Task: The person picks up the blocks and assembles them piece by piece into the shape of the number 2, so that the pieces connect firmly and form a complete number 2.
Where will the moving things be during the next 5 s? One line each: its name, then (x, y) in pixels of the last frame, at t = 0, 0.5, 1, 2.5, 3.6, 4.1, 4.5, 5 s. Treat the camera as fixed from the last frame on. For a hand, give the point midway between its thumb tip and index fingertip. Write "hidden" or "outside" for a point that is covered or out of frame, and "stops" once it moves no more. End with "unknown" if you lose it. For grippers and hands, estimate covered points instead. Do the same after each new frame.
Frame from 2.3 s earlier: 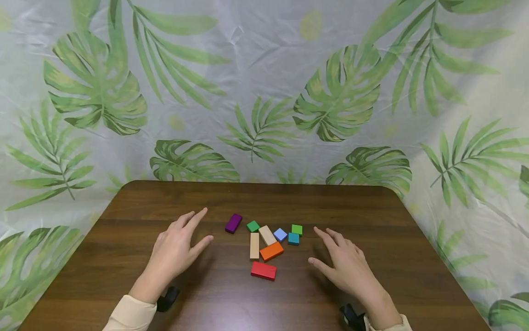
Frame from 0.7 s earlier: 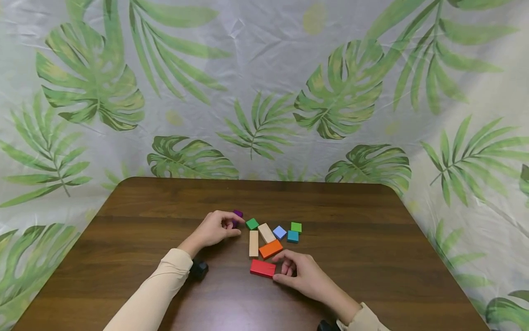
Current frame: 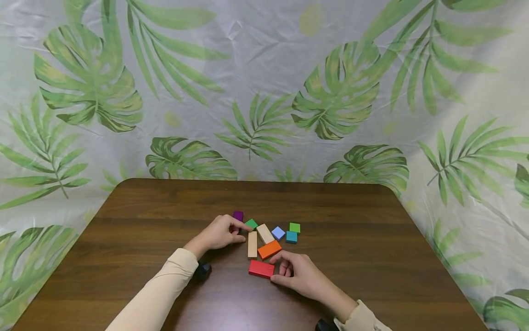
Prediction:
long natural wood block: (252, 245) (252, 245) (252, 245) (252, 247) (249, 247) (244, 250) (240, 252) (238, 255)
left hand: (253, 234) (255, 235) (254, 235) (254, 236) (245, 241) (239, 245) (235, 249) (232, 252)

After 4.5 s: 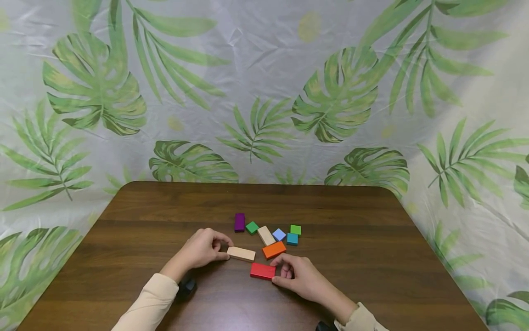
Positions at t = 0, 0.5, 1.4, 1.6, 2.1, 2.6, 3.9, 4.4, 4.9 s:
long natural wood block: (241, 254) (239, 257) (237, 258) (237, 258) (236, 259) (236, 261) (239, 269) stops
left hand: (236, 251) (233, 254) (230, 258) (230, 258) (229, 259) (229, 261) (233, 268) stops

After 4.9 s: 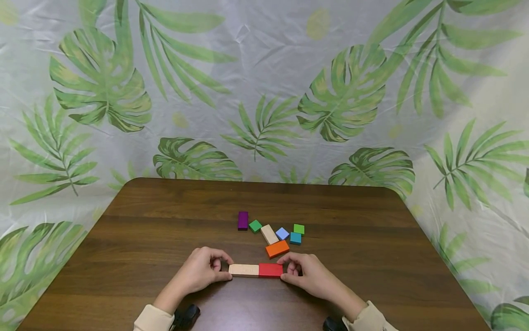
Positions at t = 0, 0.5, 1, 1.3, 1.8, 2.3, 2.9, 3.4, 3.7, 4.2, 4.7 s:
orange rectangular block: (278, 249) (278, 249) (278, 249) (278, 249) (278, 249) (276, 249) (276, 247) (274, 245) (272, 246) (265, 248) (262, 247)
right hand: (282, 269) (282, 269) (282, 268) (286, 262) (291, 248) (288, 245) (286, 242) (284, 240) (283, 241) (277, 243) (271, 243)

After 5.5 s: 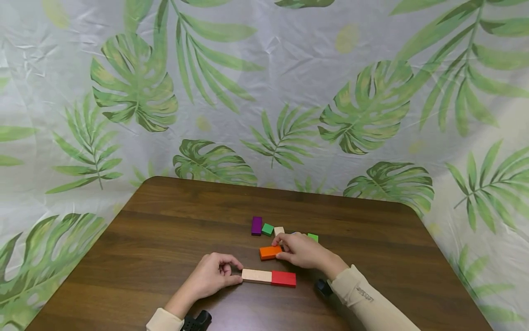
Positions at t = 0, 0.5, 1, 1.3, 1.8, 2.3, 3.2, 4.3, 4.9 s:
orange rectangular block: (270, 252) (260, 253) (254, 256) stops
right hand: (277, 250) (268, 251) (261, 254) (260, 256) (259, 257) (267, 253) (285, 235) stops

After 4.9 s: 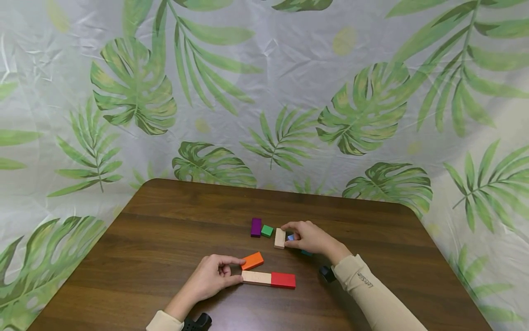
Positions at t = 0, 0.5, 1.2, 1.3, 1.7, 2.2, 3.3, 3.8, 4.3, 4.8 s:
shorter natural wood block: (279, 239) (281, 240) (280, 239) (280, 239) (280, 239) (279, 240) (275, 246) (272, 250) stops
right hand: (286, 236) (289, 235) (285, 233) (285, 233) (285, 233) (286, 234) (285, 241) (282, 246) stops

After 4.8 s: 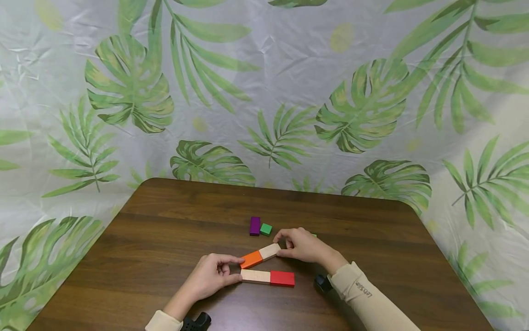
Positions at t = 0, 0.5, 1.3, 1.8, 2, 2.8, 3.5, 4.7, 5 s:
right hand: (279, 247) (278, 248) (294, 236) (298, 237) (299, 238) (297, 240) (296, 240) (289, 241) (291, 241)

